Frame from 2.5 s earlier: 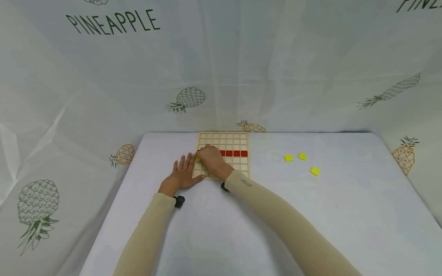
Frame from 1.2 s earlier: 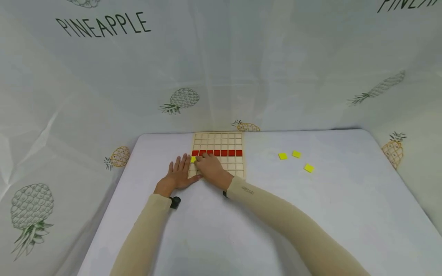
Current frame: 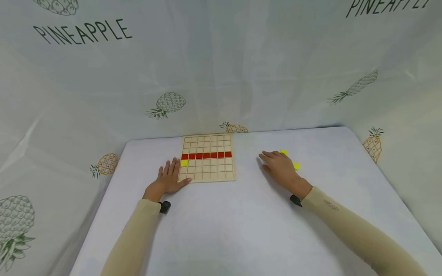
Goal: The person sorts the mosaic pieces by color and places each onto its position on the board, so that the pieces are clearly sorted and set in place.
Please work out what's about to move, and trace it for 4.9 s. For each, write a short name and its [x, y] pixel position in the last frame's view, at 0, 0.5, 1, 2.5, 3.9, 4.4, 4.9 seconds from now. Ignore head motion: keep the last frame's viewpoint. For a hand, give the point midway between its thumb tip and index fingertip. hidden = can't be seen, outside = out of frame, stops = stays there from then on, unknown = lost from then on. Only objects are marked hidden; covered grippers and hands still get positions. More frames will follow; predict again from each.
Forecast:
yellow square mosaic tile: [270, 156] [270, 156] [270, 156] [267, 160] [225, 158] [208, 161] [198, 163]
right hand: [263, 162] [275, 158] [276, 154] [271, 160] [226, 160] [208, 162] [197, 164]

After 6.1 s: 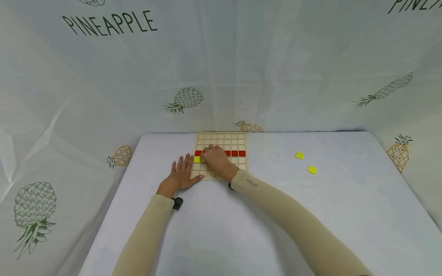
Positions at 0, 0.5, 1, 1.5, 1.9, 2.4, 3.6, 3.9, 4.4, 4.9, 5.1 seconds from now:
yellow square mosaic tile: [312, 169] [312, 169] [312, 169] [312, 169] [312, 169] hidden [313, 171] [311, 172] [306, 172] [291, 169] [282, 167]
right hand: [204, 160] [208, 164] [219, 166] [244, 167] [269, 168] [294, 169] [314, 173] [315, 176] [310, 174] [294, 170] [286, 168]

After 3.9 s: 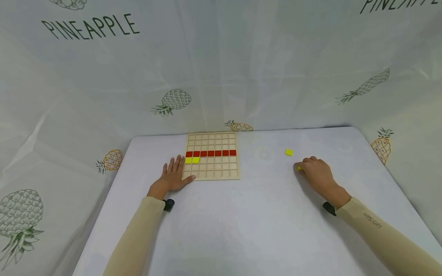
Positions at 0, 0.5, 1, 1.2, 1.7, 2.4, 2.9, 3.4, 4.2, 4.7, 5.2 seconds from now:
yellow square mosaic tile: [299, 168] [294, 168] [279, 165] [270, 164] [248, 161] [230, 164] [220, 163] [213, 160] [202, 161] stops
right hand: [303, 171] [298, 170] [282, 167] [274, 165] [250, 162] [231, 166] [221, 164] [213, 162] [201, 161] [201, 162] [206, 165]

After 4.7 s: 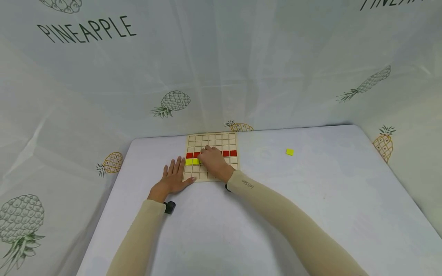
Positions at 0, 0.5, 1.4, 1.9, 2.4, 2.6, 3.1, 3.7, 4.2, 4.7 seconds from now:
yellow square mosaic tile: [289, 152] [289, 152] [289, 152] [289, 152] [290, 152] [290, 152] [291, 152] [287, 154] [270, 154] [240, 159]
right hand: [201, 163] [207, 166] [231, 163] [258, 162] [280, 159] [287, 157] [296, 154] [292, 155] [273, 155] [241, 160]

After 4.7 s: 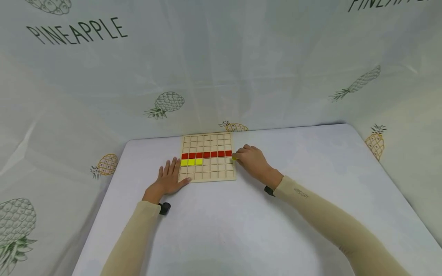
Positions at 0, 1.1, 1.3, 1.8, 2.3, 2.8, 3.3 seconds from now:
yellow square mosaic tile: [235, 159] [206, 160] stops
right hand: [236, 160] [207, 161] [206, 162] [208, 163] [211, 168] [218, 168] [241, 164]

